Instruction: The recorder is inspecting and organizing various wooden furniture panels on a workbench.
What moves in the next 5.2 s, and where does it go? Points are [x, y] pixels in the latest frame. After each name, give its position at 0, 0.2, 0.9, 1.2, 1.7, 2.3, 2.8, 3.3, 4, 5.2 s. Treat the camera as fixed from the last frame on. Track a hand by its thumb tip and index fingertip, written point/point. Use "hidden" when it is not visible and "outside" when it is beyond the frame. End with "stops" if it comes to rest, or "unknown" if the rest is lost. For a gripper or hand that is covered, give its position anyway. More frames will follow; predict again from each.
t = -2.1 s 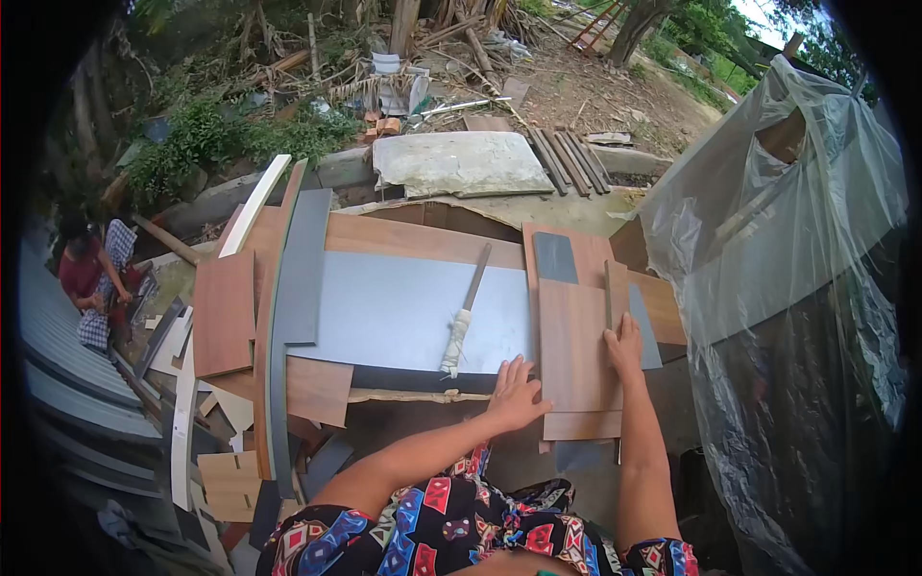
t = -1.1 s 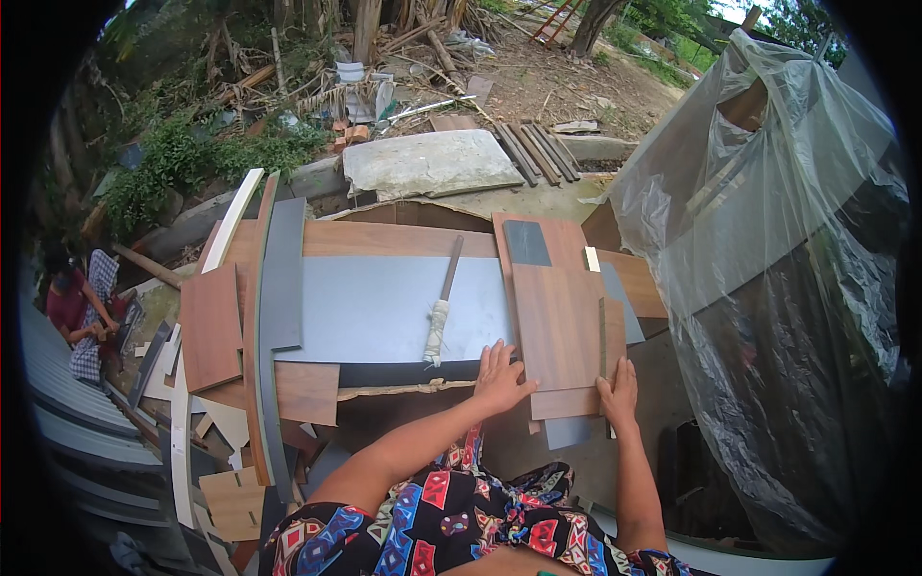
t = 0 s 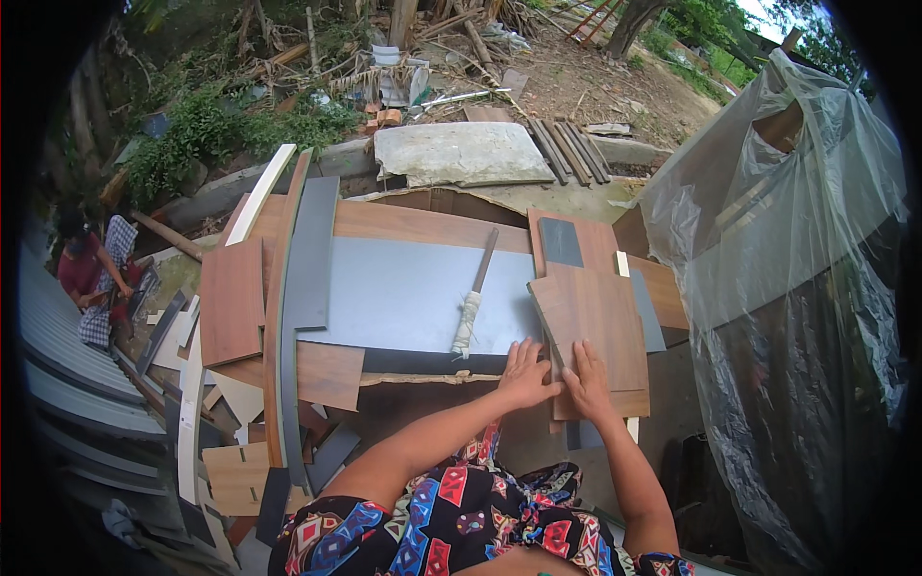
narrow brown wood-grain board: [559, 321] [565, 338] [554, 296] [572, 337] [590, 289] [599, 299] [625, 323] [627, 285] [612, 324] [565, 330]
right hand: [566, 373]/[580, 343] [569, 393]/[584, 362] [554, 339]/[570, 313] [573, 388]/[592, 358] [589, 330]/[598, 308] [600, 341]/[610, 318] [622, 366]/[633, 344] [619, 318]/[631, 301] [604, 368]/[617, 345] [564, 382]/[576, 356]

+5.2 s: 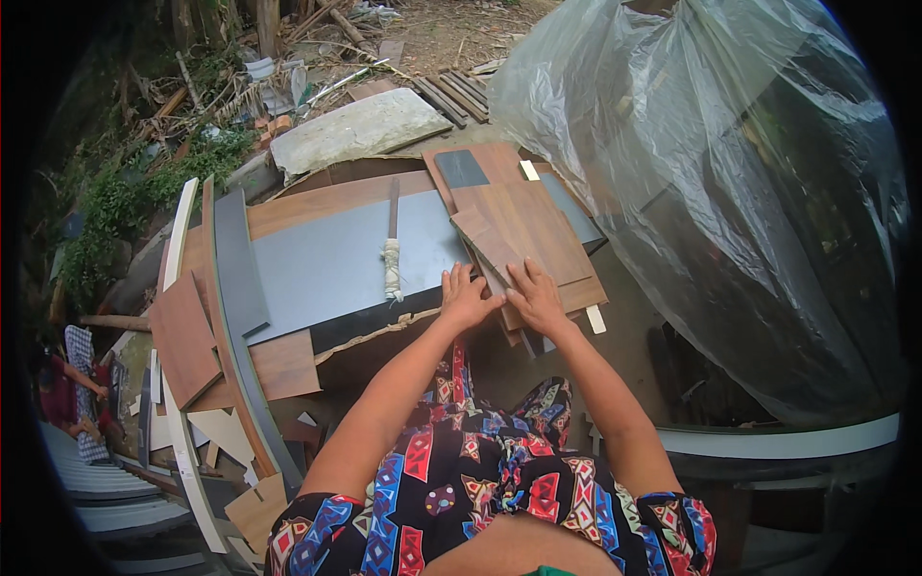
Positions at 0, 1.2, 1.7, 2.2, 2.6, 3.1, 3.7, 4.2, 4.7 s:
narrow brown wood-grain board: [491, 245] [483, 218] [490, 226] [515, 242] [506, 204] [533, 244] [539, 209] [537, 237] [545, 223]
left hand: [504, 298]/[482, 289] [503, 301]/[480, 292] [505, 300]/[482, 292] [503, 302]/[480, 294] [498, 302]/[474, 291] [494, 300]/[472, 288] [489, 303]/[467, 291] [479, 294]/[459, 279] [480, 287]/[464, 270]
right hand: [509, 294]/[511, 266] [503, 270]/[502, 246] [509, 280]/[509, 254] [537, 299]/[537, 273] [515, 249]/[518, 229] [545, 299]/[549, 275] [539, 249]/[542, 229] [535, 291]/[541, 265] [541, 269]/[545, 245]

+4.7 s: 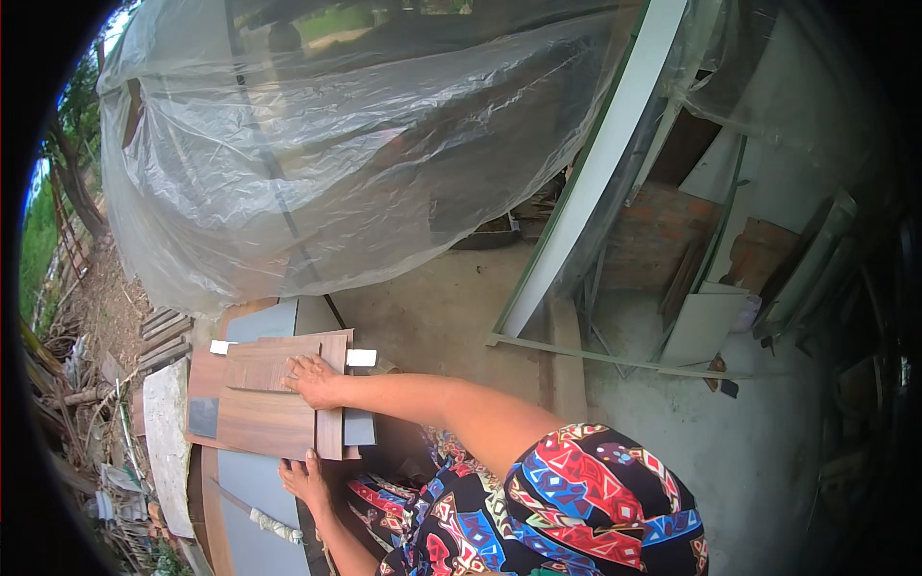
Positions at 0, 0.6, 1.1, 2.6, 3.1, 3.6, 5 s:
narrow brown wood-grain board: [264, 373] [276, 392] [269, 393] [254, 360] [263, 382] [250, 403] [258, 425]
left hand: [310, 454]/[295, 457] [314, 457]/[302, 464] [322, 451]/[311, 458] stops
right hand: [305, 394]/[285, 379] [325, 416]/[303, 398] [319, 405]/[297, 392] [299, 366]/[279, 353] [314, 388]/[290, 377] [297, 405]/[277, 395] [313, 429]/[290, 419]

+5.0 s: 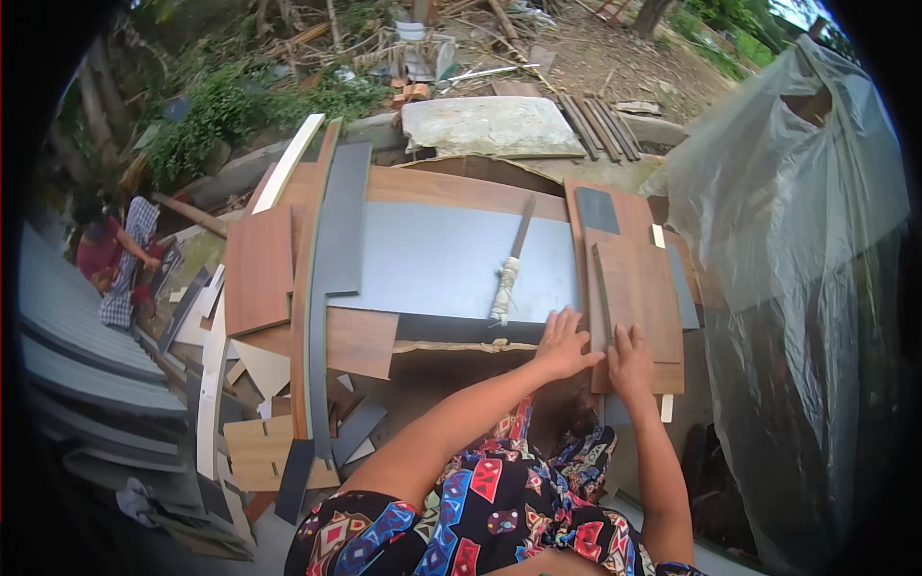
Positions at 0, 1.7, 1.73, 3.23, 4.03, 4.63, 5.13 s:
narrow brown wood-grain board: [615, 288] [643, 266] [643, 262] [664, 260] [666, 291] [645, 286] [620, 280]
left hand: [600, 356]/[581, 345] [594, 352]/[574, 328] stops
right hand: [611, 351]/[621, 326] [635, 313]/[641, 293] [635, 308]/[641, 289] [656, 300]/[664, 282] [660, 339]/[670, 320] [635, 338]/[648, 318] [614, 341]/[625, 317]

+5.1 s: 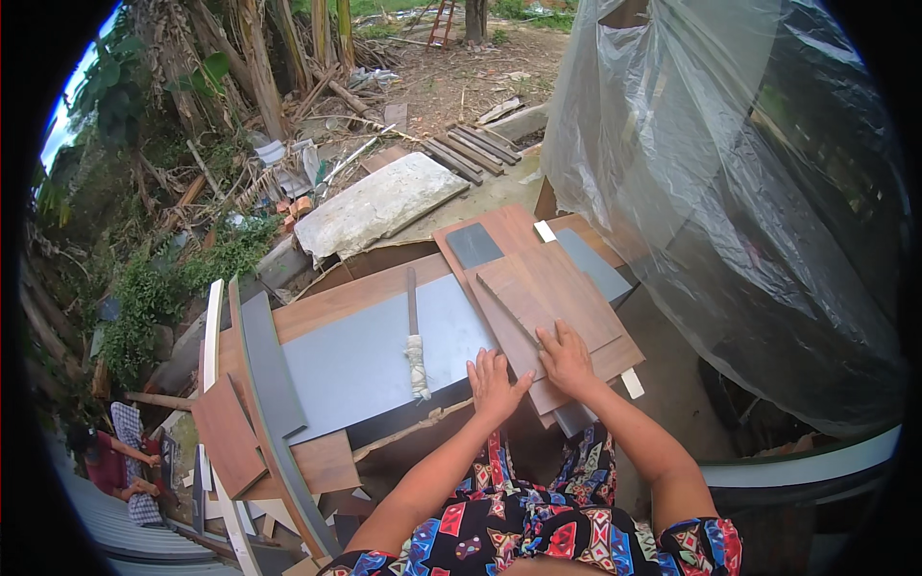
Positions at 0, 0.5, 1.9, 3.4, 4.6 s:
narrow brown wood-grain board: [517, 300] [499, 278] [519, 316] [552, 316] [568, 282]
right hand: [543, 355]/[541, 329] [518, 328]/[517, 303] [547, 371]/[547, 345] [558, 349]/[557, 322] [558, 313]/[564, 289]

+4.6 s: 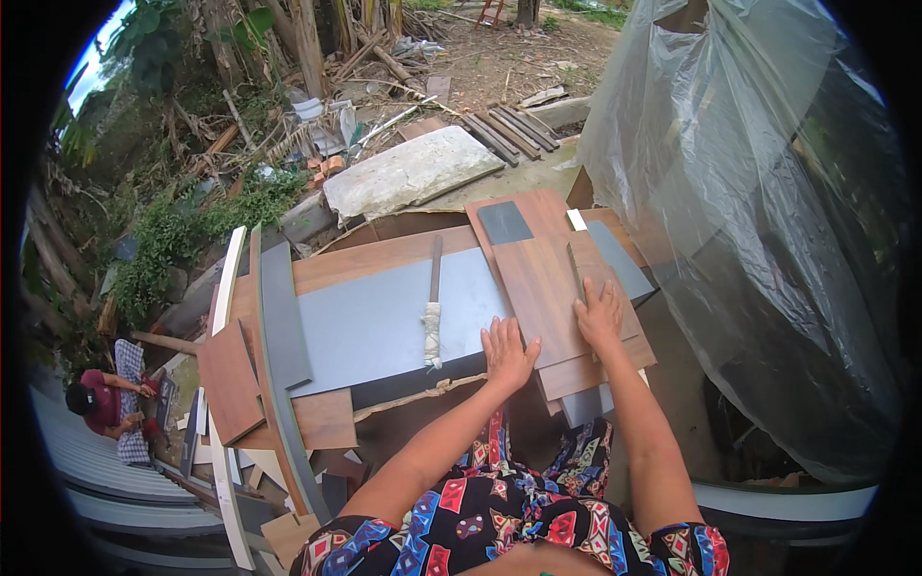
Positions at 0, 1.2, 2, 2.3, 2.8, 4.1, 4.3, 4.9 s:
narrow brown wood-grain board: [591, 274] [548, 288] [548, 298] [542, 306] [543, 321] stops
long white panel with green edge: [764, 504] [764, 504] [764, 504] [764, 504] [764, 504] [764, 504] [764, 504] [836, 518]
left hand: [536, 341]/[510, 319] [545, 333]/[519, 312] [541, 351]/[522, 327] [525, 352]/[510, 327] [503, 338]/[492, 315] stops
right hand: [577, 302]/[587, 279] [556, 327]/[550, 304] [552, 338]/[550, 311] [544, 348]/[550, 320] [613, 456]/[628, 444] [660, 494]/[678, 491] [739, 509]/[750, 518] [786, 508]/[784, 516]

